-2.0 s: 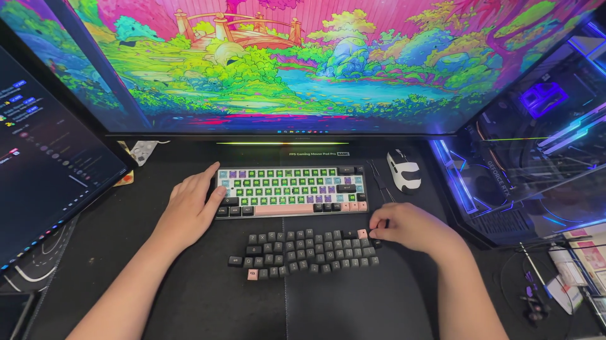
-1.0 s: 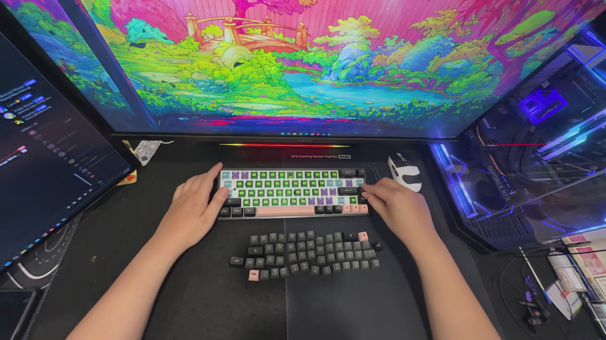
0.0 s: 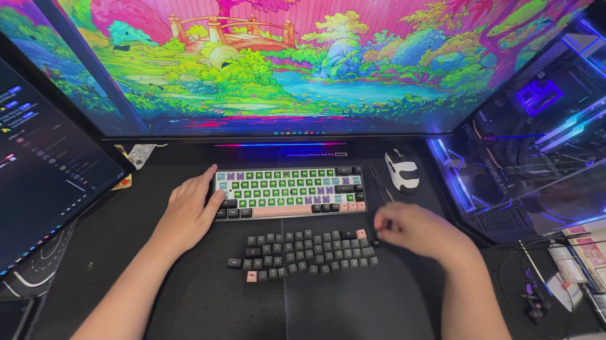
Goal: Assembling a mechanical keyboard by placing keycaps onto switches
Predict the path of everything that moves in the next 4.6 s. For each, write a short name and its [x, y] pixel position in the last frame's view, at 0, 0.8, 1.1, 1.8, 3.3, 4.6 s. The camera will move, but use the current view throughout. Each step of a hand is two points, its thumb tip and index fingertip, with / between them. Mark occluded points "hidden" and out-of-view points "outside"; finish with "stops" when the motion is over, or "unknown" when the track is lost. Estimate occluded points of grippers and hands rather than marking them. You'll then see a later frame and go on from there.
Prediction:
black keycap: [375, 243] [358, 180] stops
pink arrow keycap: [361, 234] [361, 234] [361, 234] [361, 234] [350, 198] hidden
black shift keycap: [347, 234] [347, 234] [347, 234] [347, 234] [347, 234] [341, 200]
right hand: [383, 235]/[379, 230] [365, 186]/[358, 180] [363, 186]/[357, 180] [372, 205]/[360, 190] [358, 206]/[350, 202] [351, 209]/[345, 206]

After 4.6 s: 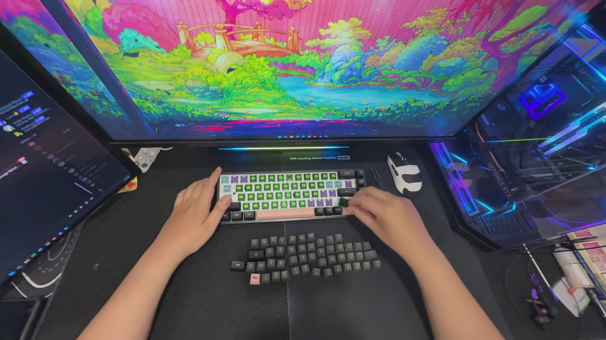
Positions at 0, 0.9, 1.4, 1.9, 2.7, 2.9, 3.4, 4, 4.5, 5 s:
black letter keycap: [255, 243] [255, 243] [255, 243] [254, 242] [249, 204] stops
black tab keycap: [238, 265] [238, 265] [238, 265] [238, 265] [238, 265] [238, 265] [238, 265] [237, 264] [226, 186] [229, 187]
left hand: [228, 195]/[219, 172] [230, 196]/[219, 171] [237, 213]/[235, 198] [249, 242]/[255, 241] [239, 209]/[247, 206] [239, 209]/[247, 206] [243, 220]/[246, 208] [232, 272]/[237, 266] [219, 192]/[224, 185] [221, 195]/[227, 190]
right hand: [354, 210]/[348, 208] [355, 213]/[345, 210] [363, 222]/[356, 217] [358, 221]/[351, 215] [356, 222]/[349, 216] stops

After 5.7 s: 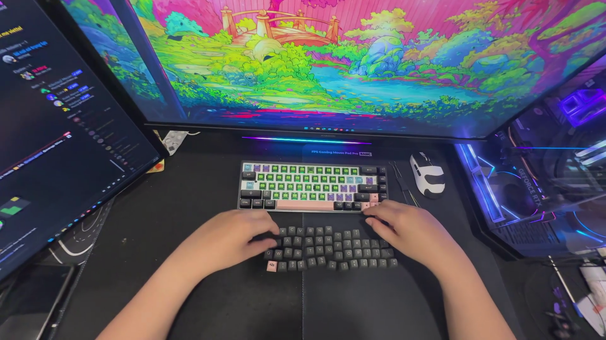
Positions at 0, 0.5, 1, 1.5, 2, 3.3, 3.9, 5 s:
black caps lock keycap: [276, 241] [271, 241] [249, 184] [251, 184] [251, 184] hidden hidden [248, 184]
small pink keycap: hidden hidden [265, 241] [265, 241] [265, 241] hidden [262, 175] [260, 176]
left hand: [268, 243]/[272, 239] [265, 242]/[268, 242] [242, 189]/[246, 184] [246, 195]/[249, 191] [253, 204]/[250, 190] [262, 207]/[266, 196] [259, 181]/[260, 176] [280, 235]/[281, 231]

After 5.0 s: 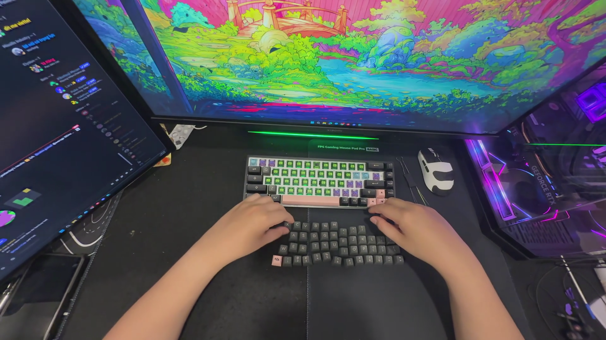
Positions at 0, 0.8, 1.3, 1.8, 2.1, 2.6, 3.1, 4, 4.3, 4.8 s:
black letter keycap: [288, 226] [284, 190] [283, 190] [282, 190] [282, 190] hidden hidden hidden hidden hidden
black letter keycap: [297, 226] [297, 226] [297, 226] [298, 226] [299, 219] [293, 190] [291, 190] hidden hidden hidden
black letter keycap: [305, 227] [305, 227] [305, 227] [305, 227] [305, 227] [305, 227] [305, 227] [308, 224] [305, 195] [302, 190]
left hand: [286, 230]/[286, 226] [280, 196]/[283, 194] [280, 202]/[282, 194] [292, 227]/[291, 230] [294, 221]/[297, 220] [289, 195]/[293, 192] [290, 199]/[291, 196] [308, 228]/[302, 222] [306, 201]/[300, 193] [303, 191]/[298, 187]

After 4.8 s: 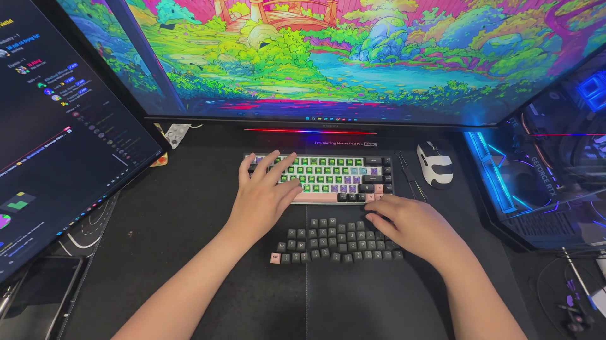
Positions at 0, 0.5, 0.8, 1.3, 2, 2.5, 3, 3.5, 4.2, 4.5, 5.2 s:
black letter keycap: [313, 223] [313, 223] [313, 223] [315, 220] [308, 186] [309, 189] hidden hidden hidden hidden hidden
black letter keycap: [323, 223] [323, 223] [323, 223] [323, 223] [323, 223] [323, 223] [323, 223] [323, 220] [318, 183] stops
left hand: [299, 189]/[294, 184] [313, 203]/[296, 185] [312, 205]/[297, 184] [316, 217]/[309, 211] [306, 191]/[305, 185] [311, 196]/[306, 188] [320, 207]/[309, 185] [322, 220]/[317, 217] [319, 187]/[315, 185] [319, 187]/[315, 184] [319, 194]/[315, 193]
right hand: [374, 217]/[368, 210] [373, 218]/[367, 212] [368, 222]/[363, 216] [367, 222]/[363, 219] [366, 221]/[363, 218] [366, 221]/[362, 216] [350, 224]/[348, 220] [334, 223]/[332, 220] stops

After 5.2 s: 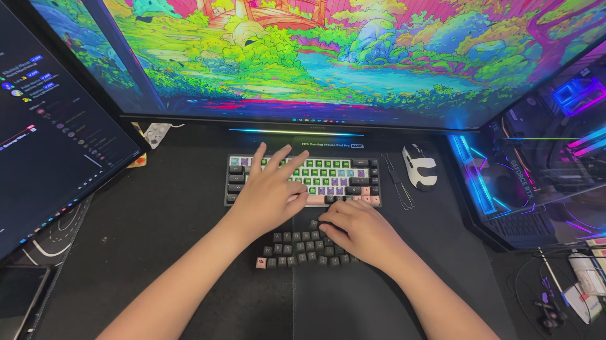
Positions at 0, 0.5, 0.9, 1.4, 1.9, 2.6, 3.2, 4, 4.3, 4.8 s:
black letter keycap: [314, 224] [314, 224] [314, 222] [315, 187] stops
black symbol keycap: [334, 235] [334, 235] [334, 235] [334, 235] [334, 235] [327, 233] [320, 231] [314, 193] stops
left hand: [307, 197]/[303, 196] [309, 213]/[305, 194] [316, 225]/[313, 219] [314, 193]/[312, 186] [317, 197]/[312, 192] [323, 213]/[312, 189] [220, 162]/[218, 147] [238, 171]/[228, 150] [241, 173]/[229, 150] [243, 177]/[229, 150]
right hand: [325, 228]/[321, 223] [330, 223]/[328, 217] [349, 210]/[343, 205] [350, 209]/[344, 204] [347, 213]/[342, 208] [329, 233]/[326, 228] [327, 233]/[324, 224] [331, 194]/[323, 187] stops

